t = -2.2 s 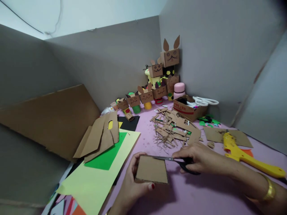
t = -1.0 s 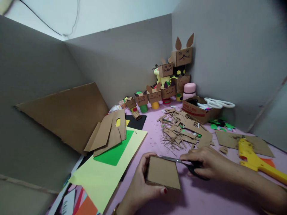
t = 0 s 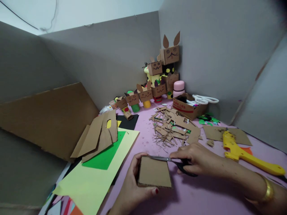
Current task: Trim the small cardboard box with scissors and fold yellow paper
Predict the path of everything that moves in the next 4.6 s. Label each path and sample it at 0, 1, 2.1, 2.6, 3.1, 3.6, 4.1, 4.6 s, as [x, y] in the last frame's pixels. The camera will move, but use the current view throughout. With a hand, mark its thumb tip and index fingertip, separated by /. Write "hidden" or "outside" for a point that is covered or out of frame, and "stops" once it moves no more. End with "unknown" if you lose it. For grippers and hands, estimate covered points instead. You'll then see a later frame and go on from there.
small cardboard box: [154, 173] [150, 169] [154, 172] [158, 175] [158, 176] [163, 181] [162, 180] [153, 169]
left hand: [159, 193]/[148, 158] [153, 186]/[142, 154] [157, 192]/[146, 156] [162, 197]/[148, 158] [163, 199]/[149, 158] [166, 206]/[152, 156] [166, 206]/[153, 157] [156, 185]/[146, 156]
right hand: [181, 167]/[172, 165] [180, 164]/[171, 157] [183, 166]/[173, 164] [181, 167]/[171, 164] [185, 166]/[170, 163] [185, 170]/[169, 167] [186, 170]/[172, 170] [180, 162]/[174, 159]

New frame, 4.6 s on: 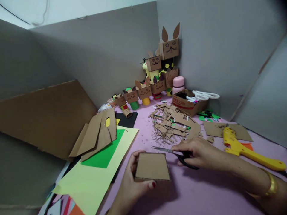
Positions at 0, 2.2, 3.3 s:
small cardboard box: [152, 167] [127, 153] [117, 165]
black-handled scissors: [177, 153] [159, 156] [178, 139]
left hand: [155, 184]/[145, 154] [118, 154]/[126, 147] [104, 165]/[115, 153]
right hand: [180, 160]/[173, 157] [166, 165]/[158, 154] [177, 142]/[174, 129]

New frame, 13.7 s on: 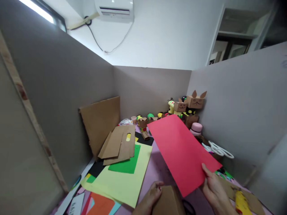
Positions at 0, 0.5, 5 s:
small cardboard box: [168, 202] [184, 210] [184, 210]
red paper sheet: [182, 152] [182, 178] [133, 166]
stack of cardboard pieces with yellow and green paper: [123, 161] [123, 161] [129, 133]
left hand: [160, 188]/[164, 185] [166, 172]/[162, 162] [128, 144]/[126, 140]
right hand: [198, 163]/[196, 158] [201, 189]/[198, 183] [146, 162]/[143, 161]

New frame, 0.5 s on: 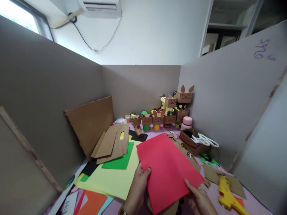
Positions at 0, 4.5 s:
red paper sheet: [168, 170] [125, 164]
stack of cardboard pieces with yellow and green paper: [115, 158] [120, 133]
left hand: [152, 166]/[151, 157] [118, 144]/[117, 140]
right hand: [185, 178]/[184, 173] [138, 159]/[135, 158]

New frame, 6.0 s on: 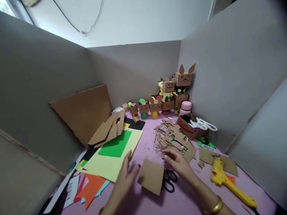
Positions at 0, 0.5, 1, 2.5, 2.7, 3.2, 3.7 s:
small cardboard box: [151, 176] [136, 145] [149, 156] [132, 155] [122, 152] [113, 153] [109, 153]
black-handled scissors: [168, 179] [168, 179] [168, 179] [163, 178] [159, 175] [149, 192] [170, 149]
left hand: [139, 166]/[131, 152] [125, 146]/[130, 141] [139, 163]/[142, 149] [129, 156]/[128, 147] [115, 153]/[121, 147] [106, 155]/[118, 145] [104, 154]/[117, 144]
right hand: [162, 155]/[160, 152] [162, 158]/[161, 154] [161, 155]/[157, 148] [160, 172]/[160, 167] [163, 180]/[161, 175] [151, 199]/[144, 186] [160, 152]/[163, 146]

